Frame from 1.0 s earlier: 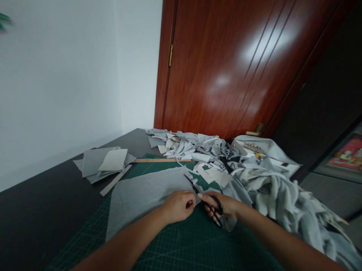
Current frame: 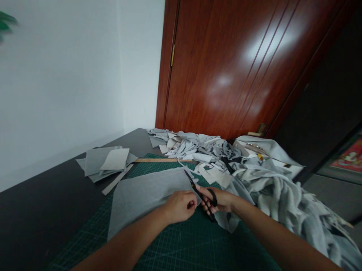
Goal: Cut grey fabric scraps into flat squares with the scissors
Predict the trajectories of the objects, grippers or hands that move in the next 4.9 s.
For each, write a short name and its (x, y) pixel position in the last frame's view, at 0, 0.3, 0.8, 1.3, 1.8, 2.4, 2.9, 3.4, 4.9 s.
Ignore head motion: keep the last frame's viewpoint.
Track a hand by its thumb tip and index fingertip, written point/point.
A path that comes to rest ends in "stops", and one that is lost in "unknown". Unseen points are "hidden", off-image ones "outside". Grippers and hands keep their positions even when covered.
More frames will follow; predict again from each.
black tailor scissors: (203, 197) (201, 194) (201, 193) (202, 194) (198, 184) (216, 191) (238, 196) (244, 197) (234, 194)
large grey fabric panel: (148, 197) (148, 197) (148, 198) (149, 199) (149, 199) (149, 199) (150, 196) (181, 209) (156, 195)
left hand: (192, 206)/(195, 208) (193, 206)/(195, 209) (192, 206)/(195, 209) (192, 206)/(196, 210) (192, 207)/(195, 210) (183, 187)/(186, 188) (172, 181)/(174, 182) (194, 210)/(199, 207) (198, 185)/(200, 179)
right hand: (195, 184)/(204, 202) (193, 181)/(201, 197) (191, 183)/(199, 198) (194, 183)/(202, 198) (187, 180)/(195, 188) (209, 182)/(216, 195) (235, 186)/(235, 198) (246, 185)/(238, 197) (243, 183)/(231, 200)

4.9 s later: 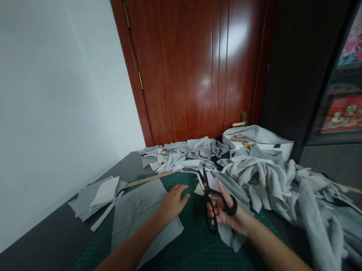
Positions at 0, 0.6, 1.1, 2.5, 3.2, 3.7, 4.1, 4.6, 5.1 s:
black tailor scissors: (212, 197) (207, 212) hidden (213, 210) (221, 230) (219, 235) (207, 234) (205, 235) (202, 233)
large grey fabric panel: (144, 218) (145, 224) (147, 221) (158, 208) (147, 209) (147, 209) (148, 209) (148, 209) (151, 210)
left hand: (186, 195)/(188, 188) (166, 195)/(165, 188) (172, 192)/(173, 184) (175, 194)/(173, 185) (170, 211)/(170, 212) (172, 219)/(175, 222) (175, 218)/(177, 221) (176, 219)/(178, 221) (172, 212)/(164, 197)
right hand: (218, 183)/(211, 205) (209, 195)/(211, 221) unknown

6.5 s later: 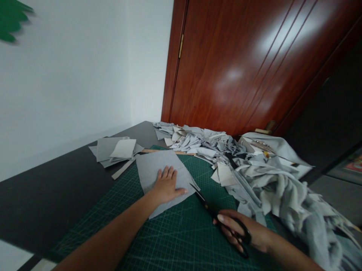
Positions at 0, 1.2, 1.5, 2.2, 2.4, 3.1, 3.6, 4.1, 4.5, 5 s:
black tailor scissors: (217, 216) (210, 205) (208, 201) (208, 201) (208, 202) (213, 207) (207, 199) (207, 199) (207, 200) (214, 208)
large grey fabric panel: (162, 178) (162, 176) (161, 176) (162, 177) (162, 177) (164, 184) (165, 186) (165, 186) (165, 186) (171, 195)
left hand: (186, 190)/(177, 173) (185, 191)/(187, 194) (186, 191)/(187, 194) (185, 192)/(187, 194) (185, 192)/(187, 194) (188, 198)/(191, 200) (190, 200)/(192, 203) (190, 200)/(193, 203) (190, 201)/(193, 203) (197, 212)/(199, 214)
right hand: (218, 216)/(218, 227) (210, 196)/(205, 214) (208, 192)/(203, 210) (206, 193)/(204, 208) (205, 194)/(204, 208) (212, 198)/(207, 214) (205, 190)/(204, 207) (203, 191)/(202, 205) (202, 193)/(202, 205) (214, 198)/(212, 215)

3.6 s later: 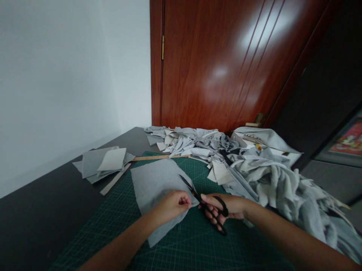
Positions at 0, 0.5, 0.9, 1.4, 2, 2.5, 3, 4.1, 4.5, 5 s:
black tailor scissors: (205, 203) (204, 203) (205, 204) (213, 211) (209, 205) (208, 204) (207, 205) (205, 199) stops
large grey fabric panel: (161, 194) (161, 195) (161, 195) (167, 204) (169, 206) (169, 206) (169, 206) (174, 213) stops
left hand: (188, 206)/(190, 208) (188, 206)/(191, 208) (188, 206)/(191, 208) (196, 218)/(198, 219) (197, 221)/(200, 222) (197, 221)/(199, 222) (198, 222)/(199, 222) (202, 233)/(204, 233) stops
right hand: (201, 194)/(202, 211) (199, 196)/(201, 209) (199, 198)/(201, 210) (210, 201)/(211, 218) (204, 197)/(211, 214) (201, 196)/(209, 213) (201, 199)/(209, 213) (200, 189)/(208, 207) (199, 189)/(207, 208) (198, 191)/(206, 208)

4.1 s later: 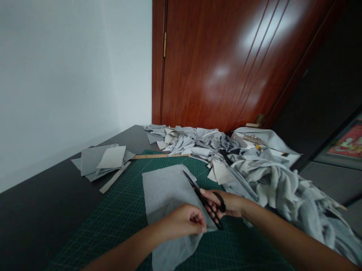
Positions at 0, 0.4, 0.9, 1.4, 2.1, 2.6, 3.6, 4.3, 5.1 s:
black tailor scissors: (205, 199) (205, 199) (205, 200) (213, 209) (206, 203) (207, 204) (206, 200) (202, 196) (201, 195)
large grey fabric panel: (174, 212) (174, 212) (175, 212) (179, 221) stops
left hand: (203, 233)/(204, 233) (204, 233)/(204, 233) (204, 232)/(204, 232) (201, 215)/(202, 215) unknown
right hand: (201, 188)/(208, 207) (200, 189)/(207, 208) (199, 191)/(206, 207) (212, 199)/(214, 216) (202, 191)/(203, 209) (202, 194)/(203, 209) (202, 190)/(205, 206) (196, 186)/(202, 201) (195, 185)/(201, 200)

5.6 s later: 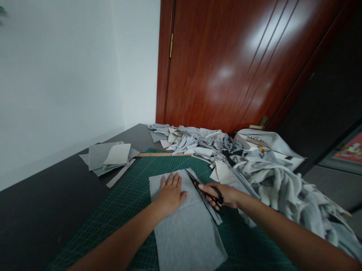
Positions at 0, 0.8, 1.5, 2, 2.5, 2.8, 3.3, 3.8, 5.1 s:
black tailor scissors: (205, 192) (214, 182) (221, 187) (218, 185) (219, 186) (219, 186) (220, 185) (220, 183) (250, 179)
large grey fabric panel: (184, 218) (183, 218) (179, 215) (168, 180) (139, 159) (119, 152) stops
grey fabric strip and offcuts: (210, 207) (210, 207) (210, 207) (210, 207) (210, 207) (210, 207) (210, 207) (217, 192) (217, 171)
right hand: (198, 183)/(203, 196) (211, 174)/(212, 186) (219, 178)/(214, 188) (219, 178)/(214, 188) (216, 180)/(215, 190) (216, 181)/(215, 189) (220, 178)/(216, 189) (222, 177)/(214, 186) (248, 174)/(243, 182)

